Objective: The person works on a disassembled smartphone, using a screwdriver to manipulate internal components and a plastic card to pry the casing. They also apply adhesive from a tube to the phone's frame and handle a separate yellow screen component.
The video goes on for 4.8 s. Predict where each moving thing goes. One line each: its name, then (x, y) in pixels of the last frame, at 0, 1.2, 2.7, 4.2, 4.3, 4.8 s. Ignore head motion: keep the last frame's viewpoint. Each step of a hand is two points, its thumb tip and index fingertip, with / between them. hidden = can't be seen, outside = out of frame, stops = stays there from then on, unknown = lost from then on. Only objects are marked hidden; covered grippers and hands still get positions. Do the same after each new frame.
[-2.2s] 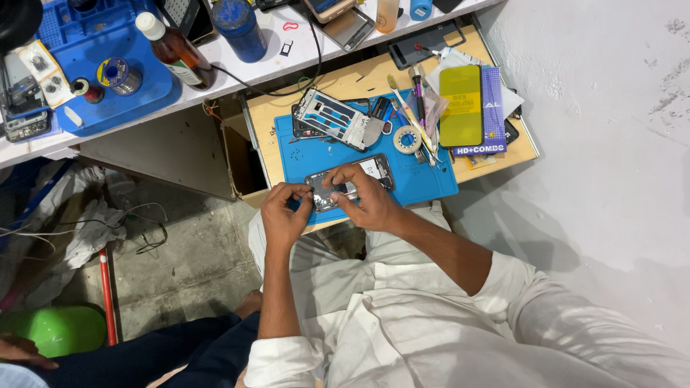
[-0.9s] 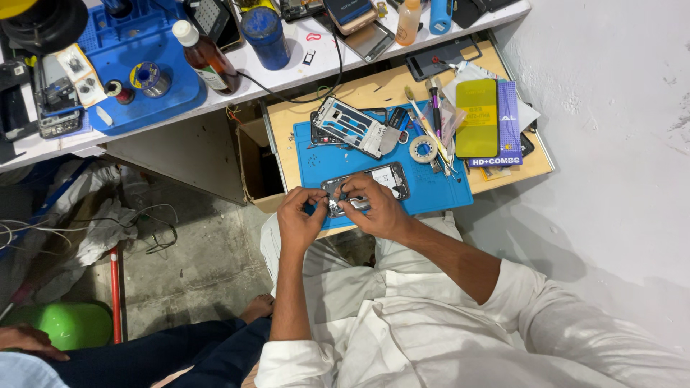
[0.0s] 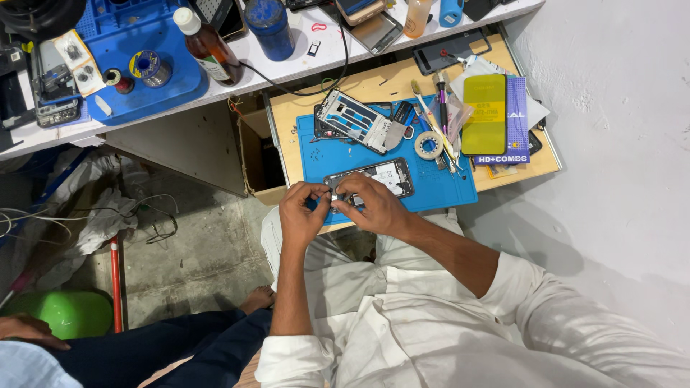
small black and teal screwdriver: (343, 197) (341, 197) (342, 194) (341, 190) (342, 190) (383, 175)
left hand: (327, 196)/(325, 189) (326, 195)/(323, 189) (324, 196)/(322, 190) (328, 215)/(325, 211) (330, 216)/(327, 211) (332, 217)/(330, 215)
right hand: (335, 207)/(342, 189) (341, 202)/(337, 191) (338, 200)/(340, 188) (334, 198)/(341, 179) (340, 196)/(342, 178) (381, 184)/(394, 161)

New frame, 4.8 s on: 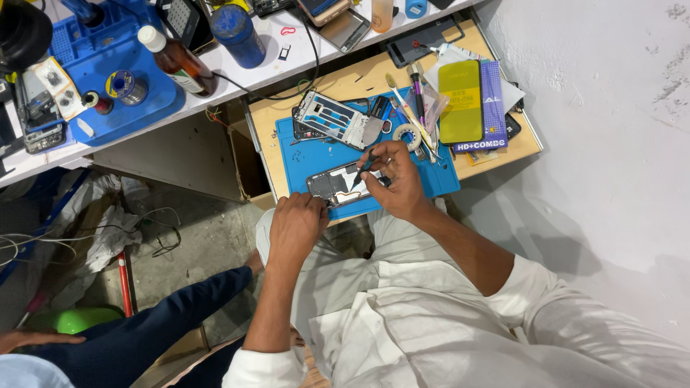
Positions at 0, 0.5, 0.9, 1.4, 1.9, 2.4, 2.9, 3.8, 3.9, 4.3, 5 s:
small black and teal screwdriver: (365, 168) (376, 174) (379, 174) (382, 173) (389, 169) (391, 169) (391, 169) (402, 166) (401, 168) stops
left hand: (322, 213)/(319, 212) (317, 212)/(316, 208) (311, 190)/(305, 191) (294, 158)/(292, 153) (332, 205)/(332, 200) (331, 200)/(329, 201) (329, 205)/(331, 201) (290, 155)/(292, 150) (286, 159)/(292, 146) (293, 158)/(306, 143) (293, 154)/(298, 142)
right hand: (366, 177)/(375, 154) (375, 185)/(385, 163) (379, 184)/(389, 163) (380, 183)/(391, 161) (389, 178)/(402, 155) (391, 178)/(405, 155) (390, 179)/(403, 156) (398, 177)/(414, 153) (399, 177)/(414, 154) (393, 181)/(408, 158) (398, 183)/(412, 159)

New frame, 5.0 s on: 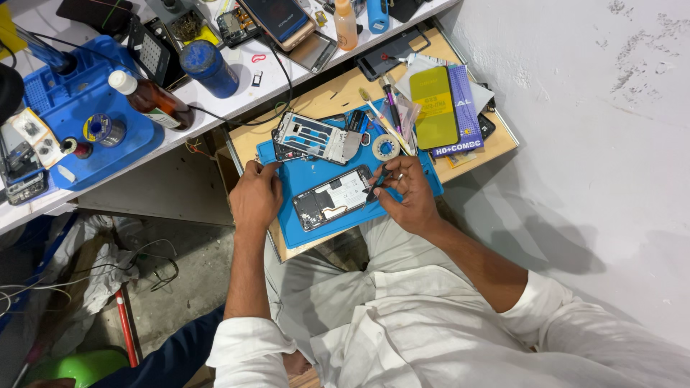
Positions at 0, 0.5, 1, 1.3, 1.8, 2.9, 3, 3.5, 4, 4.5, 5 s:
small black and teal screwdriver: (378, 182) (378, 183) (377, 186) (361, 184) (310, 206) (305, 216) (303, 221) (297, 214) stops
left hand: (274, 176)/(278, 164) (284, 177)/(288, 162) (278, 186)/(283, 174) (275, 205)/(267, 198) (318, 230)/(280, 201) (314, 232)/(282, 204) (313, 232)/(282, 204) (316, 231)/(281, 204) (315, 232)/(281, 204) (314, 231)/(280, 204) (300, 233)/(283, 216)
right hand: (378, 193)/(388, 169) (376, 196)/(386, 172) (378, 194)/(387, 171) (362, 193)/(371, 170) (307, 215)/(306, 196) (301, 228)/(298, 208) (295, 235)/(293, 213) (297, 219)/(290, 210) (297, 219)/(290, 208) (296, 222)/(294, 212) (296, 225)/(295, 208)

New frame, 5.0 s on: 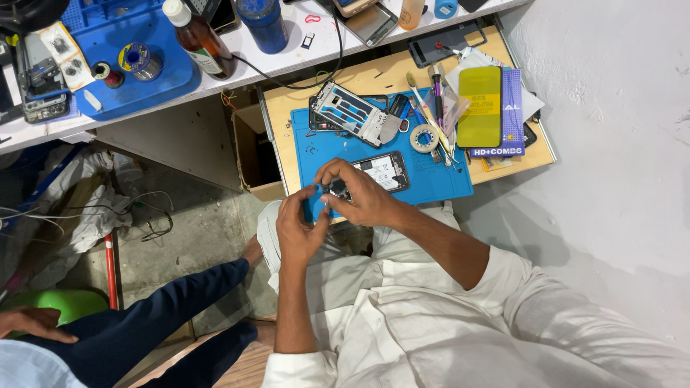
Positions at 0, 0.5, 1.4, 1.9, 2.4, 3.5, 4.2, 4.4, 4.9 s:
small black and teal screwdriver: (333, 189) (333, 184) (394, 170) (403, 169) (403, 170) (408, 169) (406, 170) (395, 171) (349, 173)
left hand: (325, 209)/(312, 189) (324, 208)/(321, 202) (319, 200)/(314, 195) (299, 159)/(295, 156) (327, 192)/(326, 187) (325, 195)/(320, 190) (320, 193)/(319, 190) (321, 194)/(321, 189) (325, 206)/(324, 196)
right hand: (327, 200)/(331, 182) (327, 189)/(331, 174) (393, 172)/(413, 151) (400, 173)/(420, 152) (400, 175)/(422, 154) (406, 175)/(426, 156) (403, 176)/(424, 154) (394, 174)/(415, 154) (343, 181)/(352, 163)

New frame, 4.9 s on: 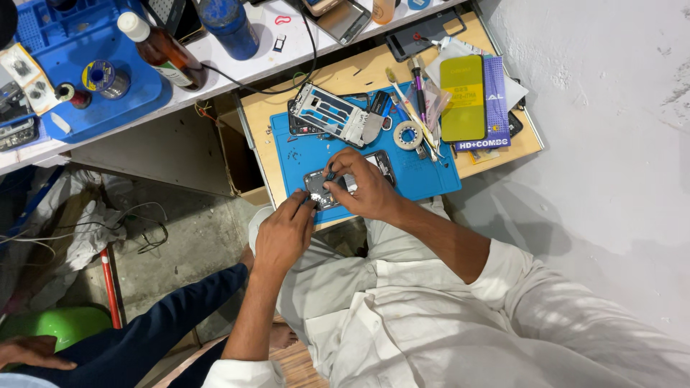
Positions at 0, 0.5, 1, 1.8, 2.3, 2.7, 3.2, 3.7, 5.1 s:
small black and teal screwdriver: (332, 178) (322, 180) (314, 182) (308, 180) (308, 178) (308, 174) (323, 153) (320, 154) (321, 146)
left hand: (312, 212)/(310, 202) (312, 218)/(314, 200) (310, 219)/(314, 197) (309, 220)/(314, 198) (307, 220)/(313, 199) (312, 201)/(305, 194) (315, 200)/(306, 195) (315, 194)/(306, 195) (278, 169)/(271, 167)
right hand: (327, 186)/(334, 168) (319, 188)/(324, 166) (315, 189)/(313, 170) (303, 188)/(299, 173) (303, 182)/(296, 168) (303, 186)/(304, 163) (320, 161)/(321, 144) (314, 163)/(318, 144) (311, 153)/(314, 138)

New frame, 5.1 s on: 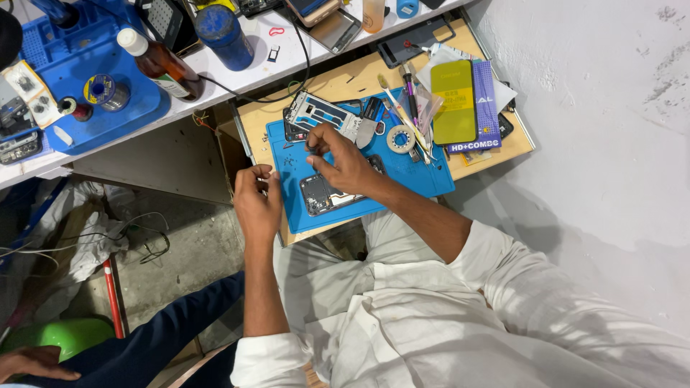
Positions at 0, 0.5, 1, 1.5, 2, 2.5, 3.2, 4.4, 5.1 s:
small black and teal screwdriver: (317, 152) (314, 152) (315, 153) (315, 155) (314, 155) (395, 145) (415, 157) hidden (408, 170)
left hand: (275, 175)/(268, 173) (297, 182)/(292, 178) (299, 185)/(294, 179) (311, 182)/(309, 178) (314, 182)/(304, 178) (310, 179)/(308, 180) (312, 181)/(304, 178) (254, 219)/(256, 209) (344, 211)/(336, 186)
right hand: (307, 159)/(311, 144) (308, 160)/(310, 147) (308, 161)/(310, 147) (309, 162)/(311, 146) (309, 163)/(311, 144) (386, 152)/(401, 130) (407, 160)/(428, 141) (358, 203)/(335, 165) (367, 198)/(349, 189)

